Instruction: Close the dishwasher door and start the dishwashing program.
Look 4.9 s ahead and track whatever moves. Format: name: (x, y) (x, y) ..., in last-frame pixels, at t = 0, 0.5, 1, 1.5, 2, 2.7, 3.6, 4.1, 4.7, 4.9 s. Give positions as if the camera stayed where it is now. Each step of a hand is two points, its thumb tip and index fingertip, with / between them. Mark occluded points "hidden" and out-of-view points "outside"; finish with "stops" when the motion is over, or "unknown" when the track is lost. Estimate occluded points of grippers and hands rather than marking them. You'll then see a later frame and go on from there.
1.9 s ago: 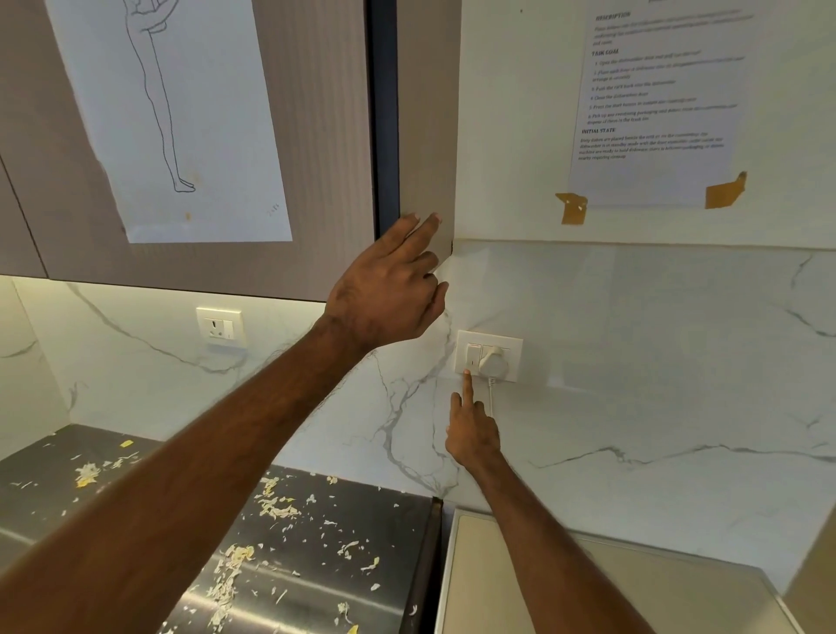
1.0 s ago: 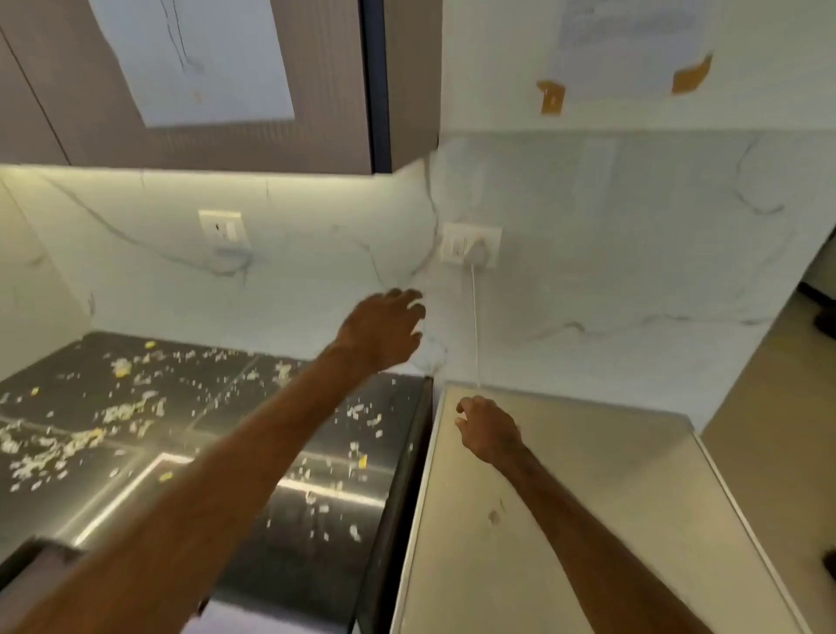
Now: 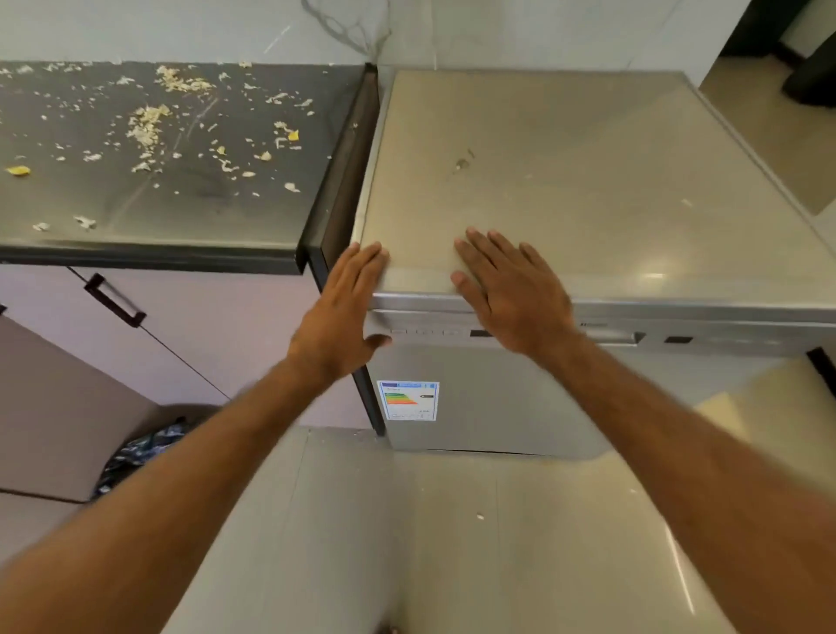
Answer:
left hand: (388, 344)/(377, 252) (390, 340)/(376, 258) (383, 331)/(374, 259) (385, 328)/(374, 258) (377, 335)/(371, 261) (384, 328)/(372, 261) stops
right hand: (462, 272)/(465, 241) (465, 376)/(458, 320) (407, 416)/(411, 341) (410, 398)/(407, 333) (410, 446)/(408, 377) (411, 438)/(421, 365) (421, 407)/(432, 337) (402, 475)/(412, 418) (414, 408)/(433, 348) (416, 396)/(435, 337)

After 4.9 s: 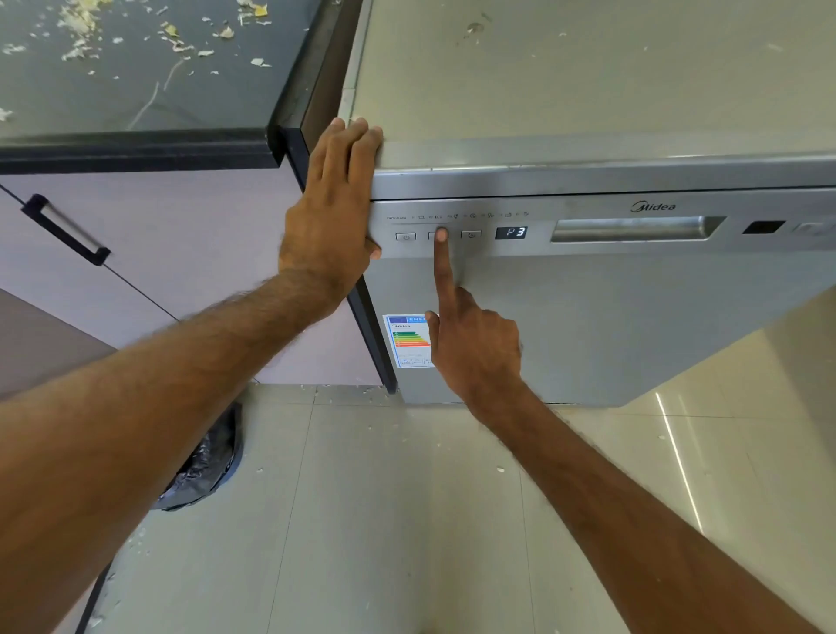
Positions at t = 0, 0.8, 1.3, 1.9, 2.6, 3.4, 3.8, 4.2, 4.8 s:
left hand: (384, 237)/(363, 138) (388, 233)/(367, 139) (390, 241)/(371, 139) (738, 274)/(762, 134) (773, 310)/outside (816, 301)/outside (509, 253)/(538, 126) (477, 254)/(528, 132) (507, 237)/(457, 33)
right hand: (429, 322)/(452, 239) (438, 389)/(454, 318) (485, 373)/(525, 294) (671, 363)/(784, 288) (824, 311)/outside outside (718, 214)/(719, 102) (700, 236)/(690, 130) outside

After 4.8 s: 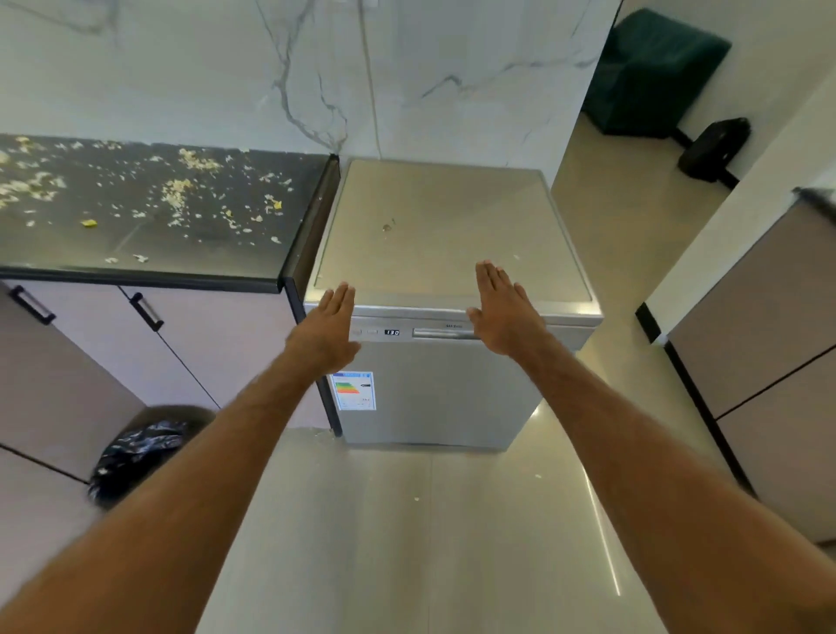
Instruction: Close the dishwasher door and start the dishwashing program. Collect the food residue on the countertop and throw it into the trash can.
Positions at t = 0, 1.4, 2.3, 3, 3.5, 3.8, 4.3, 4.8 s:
left hand: (357, 343)/(345, 283) (337, 252)/(292, 164) (83, 277)/(35, 224) (112, 264)/(74, 252) (141, 216)/(139, 217) (83, 223)/(68, 212) (16, 225)/outside outside
right hand: (474, 306)/(486, 260) (457, 208)/(473, 140) (271, 226)/(282, 189) (232, 221)/(275, 219) (146, 218)/(170, 210) (148, 224)/(197, 216) (103, 221)/(151, 209) outside

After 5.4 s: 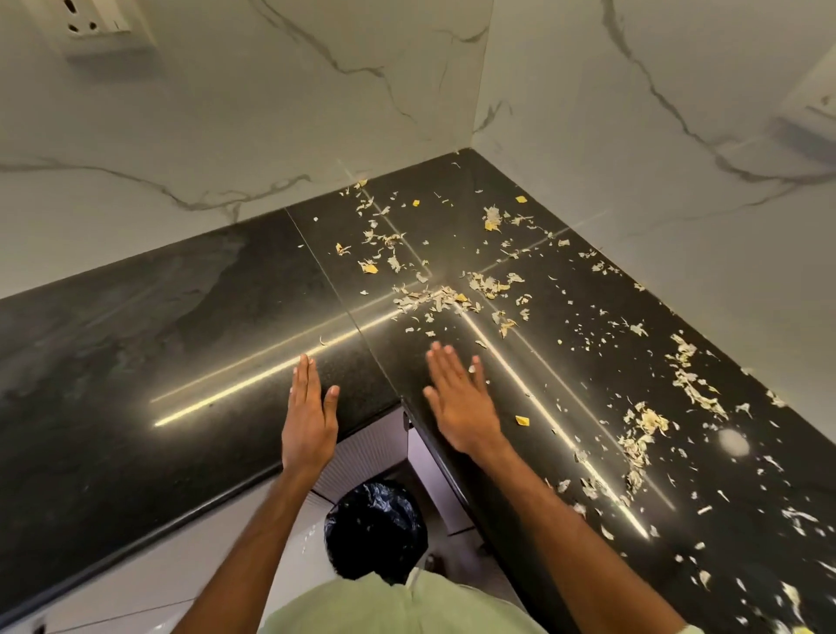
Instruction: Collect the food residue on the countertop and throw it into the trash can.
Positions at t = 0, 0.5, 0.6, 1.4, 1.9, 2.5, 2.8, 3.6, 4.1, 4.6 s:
white and yellow food scraps: (438, 288) (438, 288) (438, 288) (438, 288) (429, 282) (445, 288) (440, 288) (468, 297) (440, 293) (448, 279)
left hand: (333, 388)/(309, 360) (382, 395)/(360, 363) (374, 393)/(351, 362) (272, 334)/(256, 313) (246, 299)/(241, 277) (267, 277)/(265, 258) (265, 252)/(260, 234) (335, 214)/(323, 199) (366, 192)/(361, 177) (414, 174)/(418, 162)
right hand: (430, 386)/(437, 351) (476, 443)/(482, 403) (482, 450)/(488, 411) (310, 356)/(328, 322) (248, 332)/(250, 298) (357, 290)/(383, 271) (263, 273)/(271, 247) (375, 248)/(398, 229) (423, 193)/(440, 181) (505, 188)/(515, 184)

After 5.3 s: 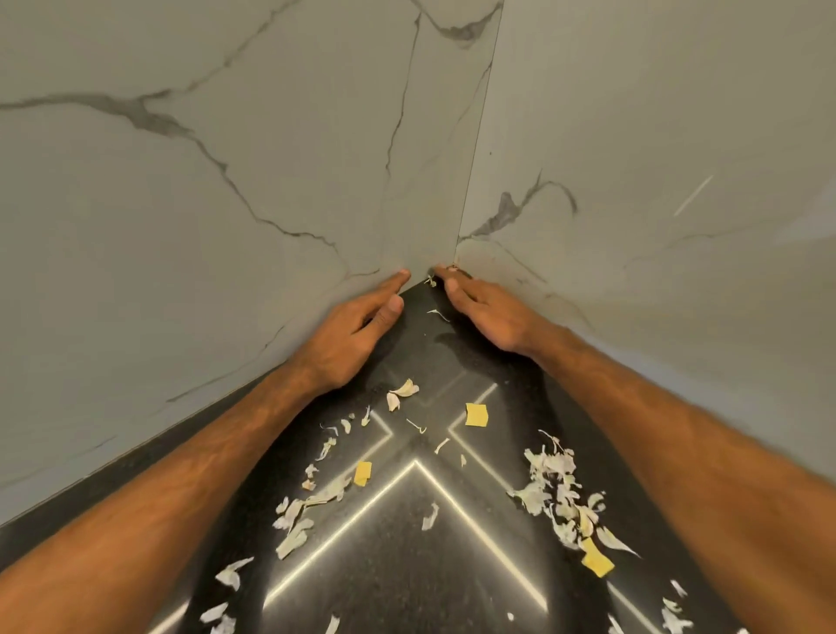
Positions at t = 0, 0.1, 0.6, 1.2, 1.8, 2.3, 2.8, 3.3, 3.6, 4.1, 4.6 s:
white and yellow food scraps: (496, 494) (498, 494) (495, 497) (496, 499) (493, 500) (493, 505) (504, 506) (499, 498) (500, 507) (445, 607) outside
left hand: (401, 295)/(407, 271) (402, 299)/(409, 271) (407, 308)/(415, 283) (401, 294)/(399, 270) (396, 288)/(400, 272) (426, 334)/(430, 303) (424, 367)/(440, 334) (420, 370)/(436, 329) (409, 344)/(423, 319) (276, 418)/(318, 358) (245, 533)/(307, 428)
right hand: (446, 283)/(431, 269) (442, 307)/(418, 297) (465, 262)/(450, 267) (444, 291)/(418, 306) (430, 293)/(413, 293) (439, 349)/(405, 341) (537, 384)/(496, 355) (518, 337)/(494, 308) (467, 379)/(445, 341) (400, 388)/(386, 349) (465, 421)/(425, 385)

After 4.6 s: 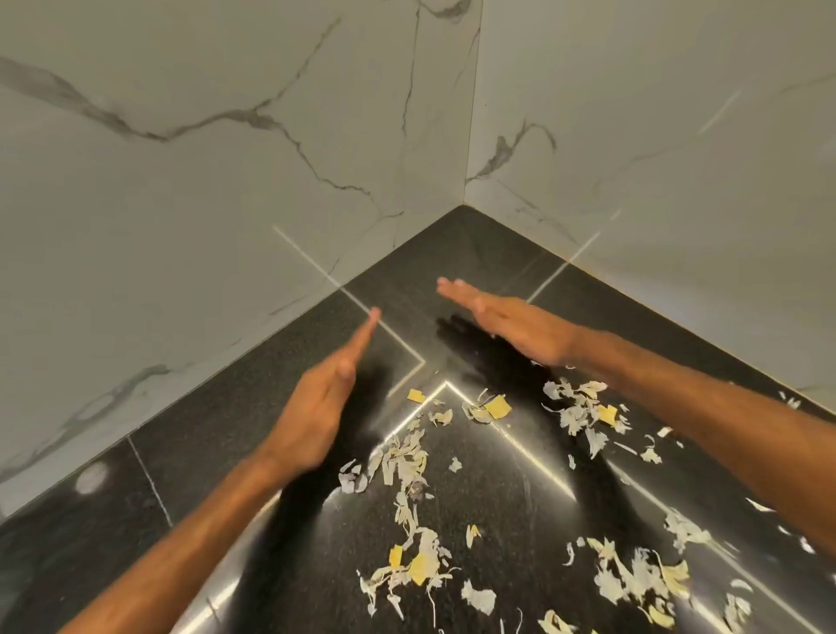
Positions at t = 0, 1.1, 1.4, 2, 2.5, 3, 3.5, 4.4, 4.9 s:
white and yellow food scraps: (477, 497) (555, 605) (544, 576) (540, 625) outside outside outside outside outside
left hand: (348, 356)/(369, 315) (503, 502)/(516, 432) (481, 445)/(455, 373) (399, 503)/(381, 423) (395, 572)/(371, 466) (368, 629)/(353, 499) outside/(493, 594) unknown
right hand: (472, 305)/(444, 290) (620, 440)/(573, 387) (687, 397)/(680, 346) (563, 486)/(534, 419) (592, 519)/(563, 448) (677, 630)/(595, 530) outside/(592, 574) outside unknown

